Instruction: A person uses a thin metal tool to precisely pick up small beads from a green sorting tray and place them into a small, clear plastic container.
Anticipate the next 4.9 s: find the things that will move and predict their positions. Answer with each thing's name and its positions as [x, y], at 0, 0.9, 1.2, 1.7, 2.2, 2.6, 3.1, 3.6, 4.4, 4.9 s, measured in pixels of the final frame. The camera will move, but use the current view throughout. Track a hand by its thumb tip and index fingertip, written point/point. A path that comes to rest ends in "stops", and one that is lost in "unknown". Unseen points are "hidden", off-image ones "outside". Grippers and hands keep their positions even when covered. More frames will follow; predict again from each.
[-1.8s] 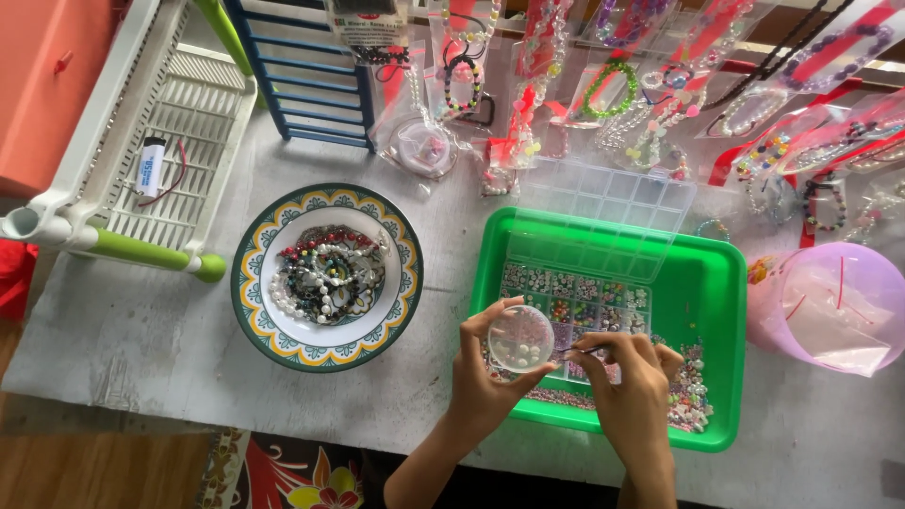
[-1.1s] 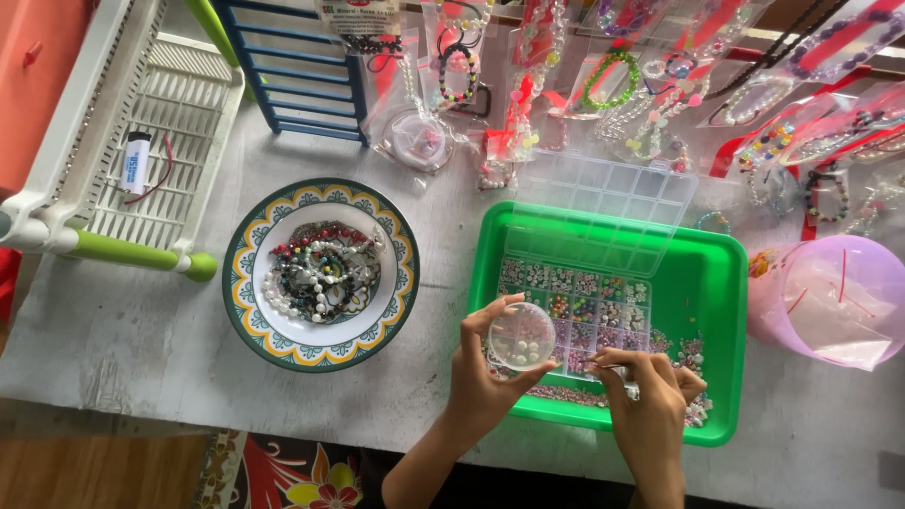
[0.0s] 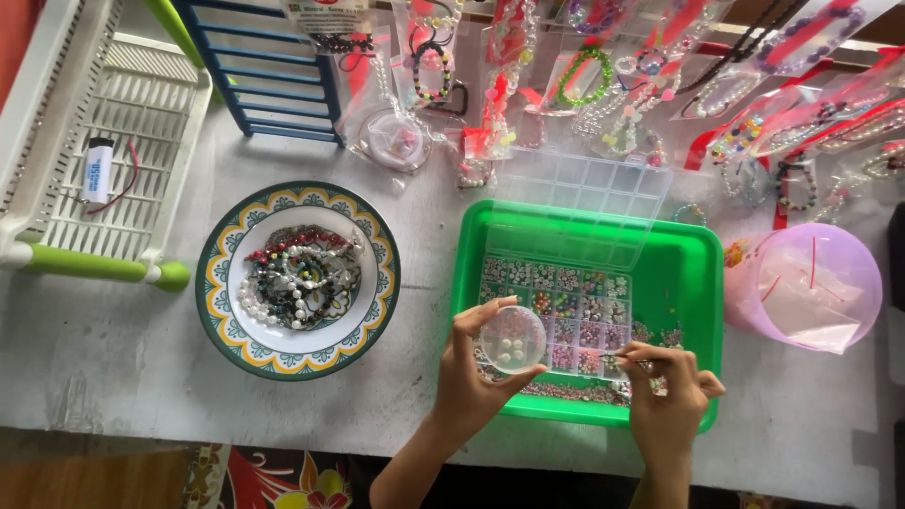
small clear round plastic container: [513, 339] [516, 341] [516, 341] [516, 341] [516, 342] [517, 341] [518, 342] [519, 341] [519, 341] [479, 329]
thin metal tweezers: [633, 359] [610, 360] [608, 359] [611, 359] [612, 359] [636, 336] [556, 363] [598, 358] [609, 332] [611, 343]
left hand: [543, 370]/[496, 306] [545, 374]/[502, 310] [546, 375]/[502, 311] [547, 375]/[502, 311] [548, 374]/[502, 311] [546, 372]/[502, 311] [546, 375]/[505, 310] [548, 375]/[503, 311] [549, 374]/[506, 311] [517, 351]/[450, 306]
right hand: [623, 355]/[630, 361] [610, 355]/[606, 361] [605, 355]/[600, 361] [607, 356]/[603, 361] [608, 356]/[603, 362] [630, 336]/[642, 343] [547, 361]/[559, 360] [606, 342]/[600, 360] [602, 333]/[604, 330] [600, 341]/[604, 343]

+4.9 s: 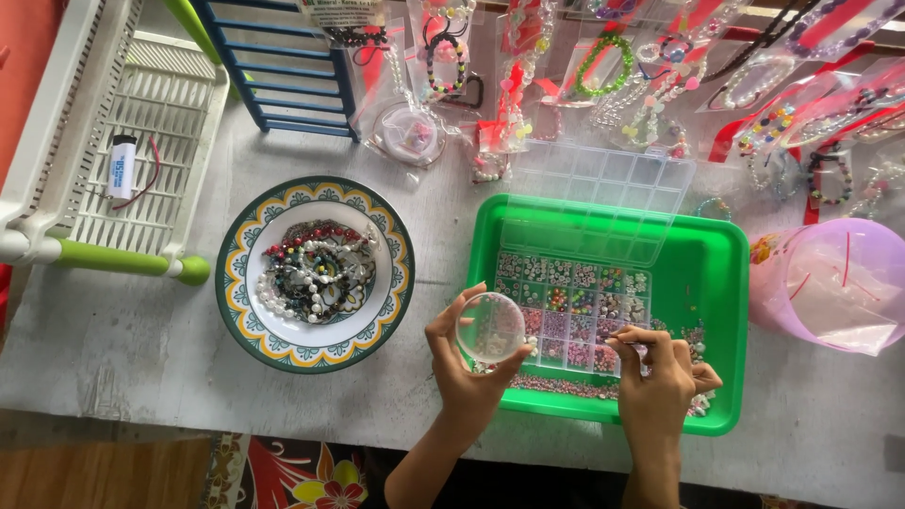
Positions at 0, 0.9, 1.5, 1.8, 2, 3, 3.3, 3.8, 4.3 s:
small clear round plastic container: [491, 327] [488, 327] [499, 329] [508, 326] [509, 325] [519, 333] stops
thin metal tweezers: [626, 342] [571, 328] [537, 356] [667, 327] [633, 351] [568, 344] [575, 346] [648, 328] [582, 350]
left hand: [529, 349]/[461, 304] [527, 345]/[460, 303] [532, 352]/[474, 303] [540, 349]/[485, 298] [541, 349]/[485, 298] [551, 355]/[504, 305] [552, 355]/[503, 305] [553, 355]/[503, 302] [557, 362]/[510, 308]
right hand: [615, 340]/[620, 342] [567, 323]/[576, 332] [533, 348]/[536, 354] [668, 319]/[670, 331] [629, 351]/[634, 354] [565, 339]/[566, 339] [578, 337]/[579, 346] [644, 324]/[654, 334] [580, 350]/[585, 353]

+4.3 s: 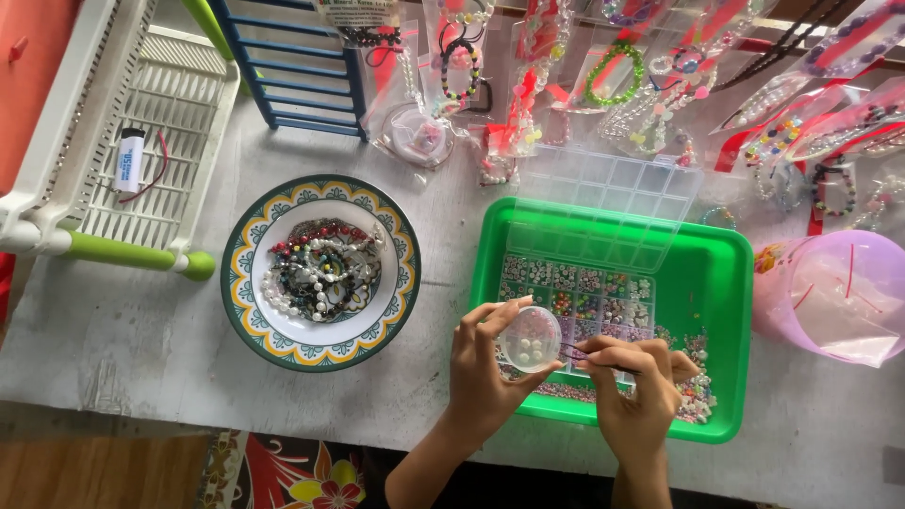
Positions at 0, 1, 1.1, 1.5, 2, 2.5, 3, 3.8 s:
small clear round plastic container: [529, 338] [529, 338] [529, 338] [531, 338] [529, 340] [492, 328] [505, 332] [516, 333]
thin metal tweezers: [588, 355] [638, 340] [635, 341] [617, 352] [579, 345] [568, 327] [557, 330] [659, 339]
left hand: [562, 366]/[517, 311] [561, 365]/[516, 310] [561, 366]/[517, 309] [563, 367]/[518, 310] [561, 365]/[516, 310] [531, 348]/[467, 306] [540, 351]/[480, 305] [551, 355]/[497, 304]
right hand: [586, 355]/[592, 357] [633, 336]/[638, 344] [626, 339]/[632, 343] [615, 346]/[620, 353] [575, 338]/[574, 340] [561, 326]/[564, 324] [557, 322]/[557, 329] [656, 337]/[659, 345]

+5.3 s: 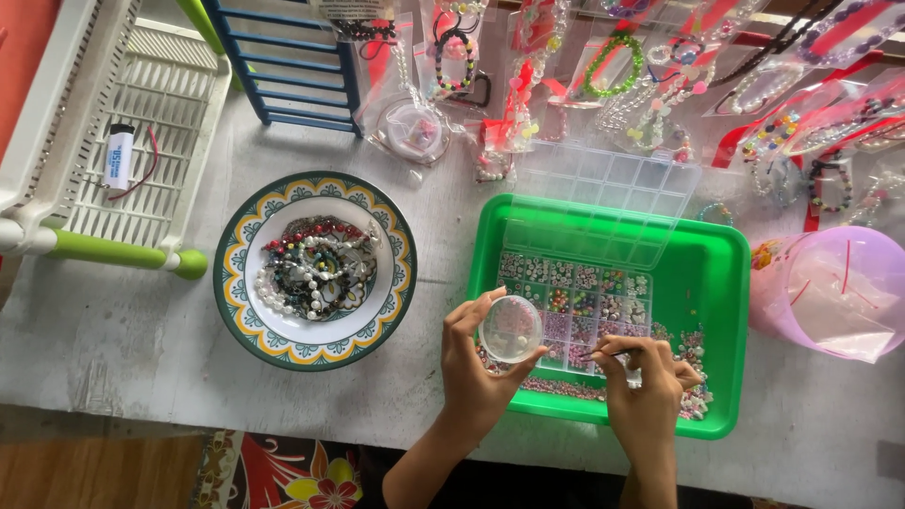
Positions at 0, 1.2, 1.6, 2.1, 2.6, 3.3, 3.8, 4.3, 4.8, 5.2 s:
small clear round plastic container: [511, 329] [515, 332] [474, 329] [501, 333] [505, 331] [536, 345] [540, 348] [540, 348] [532, 343] [532, 342]
thin metal tweezers: [609, 352] [613, 343] [548, 316] [552, 324] [644, 341] [652, 344] [584, 368] [585, 364] [640, 365] [636, 361]
left hand: [544, 351]/[488, 302] [551, 354]/[497, 304] [514, 339]/[442, 313] [537, 349]/[475, 310] [539, 350]/[482, 307] [567, 376]/[522, 317] [568, 376]/[532, 324] [566, 375]/[531, 326] [563, 373]/[520, 317] [563, 371]/[520, 317]
right hand: [598, 354]/[605, 351] [616, 336]/[618, 346] [535, 319]/[538, 317] [545, 319]/[548, 321] [640, 332]/[642, 346] [642, 341]/[646, 349] [582, 368]/[590, 369] [585, 358]/[586, 367] [638, 360]/[639, 370] [627, 359]/[632, 362]

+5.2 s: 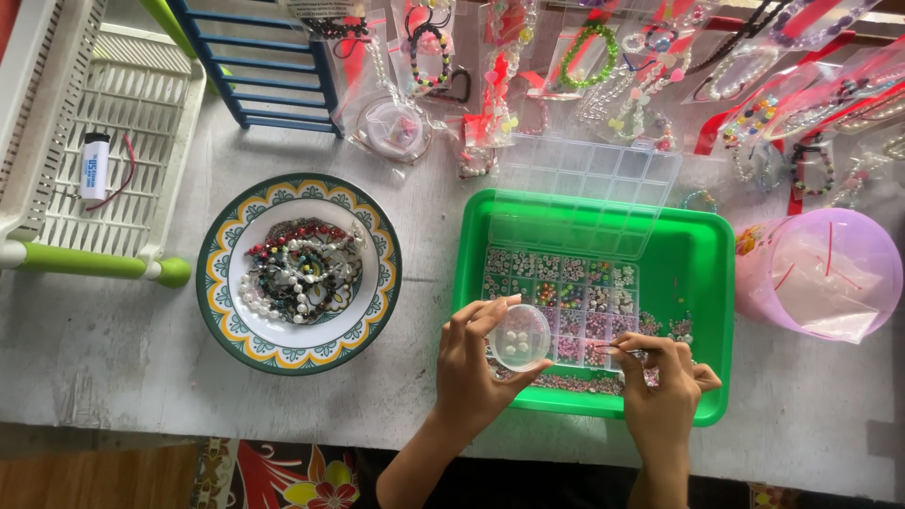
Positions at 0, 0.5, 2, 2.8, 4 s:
small clear round plastic container: [519, 336] [518, 336] [459, 320] [477, 323] [511, 327]
thin metal tweezers: [625, 351] [610, 345] [534, 320] [528, 327] [560, 326]
left hand: [551, 364]/[505, 312] [550, 364]/[501, 310] [500, 331]/[429, 303] [515, 337]/[453, 305] [545, 351]/[495, 298]
right hand: [616, 349]/[621, 352] [603, 344]/[603, 346] [532, 313]/[529, 320] [525, 323]/[531, 323] [559, 322]/[557, 326]

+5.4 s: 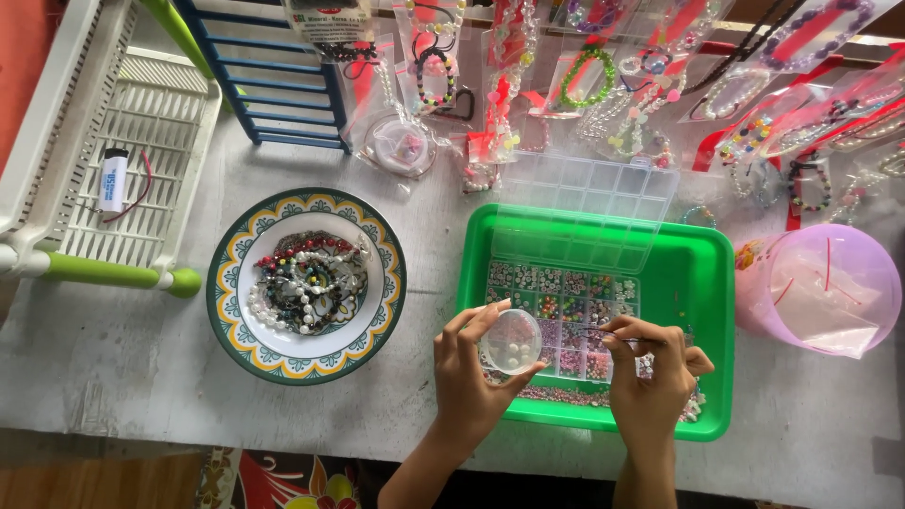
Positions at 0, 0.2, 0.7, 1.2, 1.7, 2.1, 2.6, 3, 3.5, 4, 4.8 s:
small clear round plastic container: [511, 341] [512, 342] [512, 343] [484, 331] [493, 334] [490, 333] [492, 333] [492, 334] [499, 336] stops
thin metal tweezers: [617, 335] [599, 345] [558, 334] [554, 326] [535, 325] [563, 335] [537, 328] [599, 349] [621, 347] [546, 325] [584, 331]
left hand: [547, 365]/[497, 314] [547, 367]/[497, 314] [546, 367]/[496, 317] [522, 348]/[459, 308] [526, 350]/[471, 310] [526, 349]/[470, 310] [525, 349]/[471, 311] [529, 354]/[475, 309] [534, 357]/[481, 311] stops
right hand: [613, 330]/[617, 342] [587, 340]/[600, 345] [557, 328]/[557, 336] [547, 325]/[556, 323] [532, 316]/[531, 323] [558, 332]/[561, 336] [535, 323]/[532, 328] [594, 340]/[596, 353] [610, 338]/[619, 346] [544, 316]/[542, 322] [576, 328]/[580, 331]

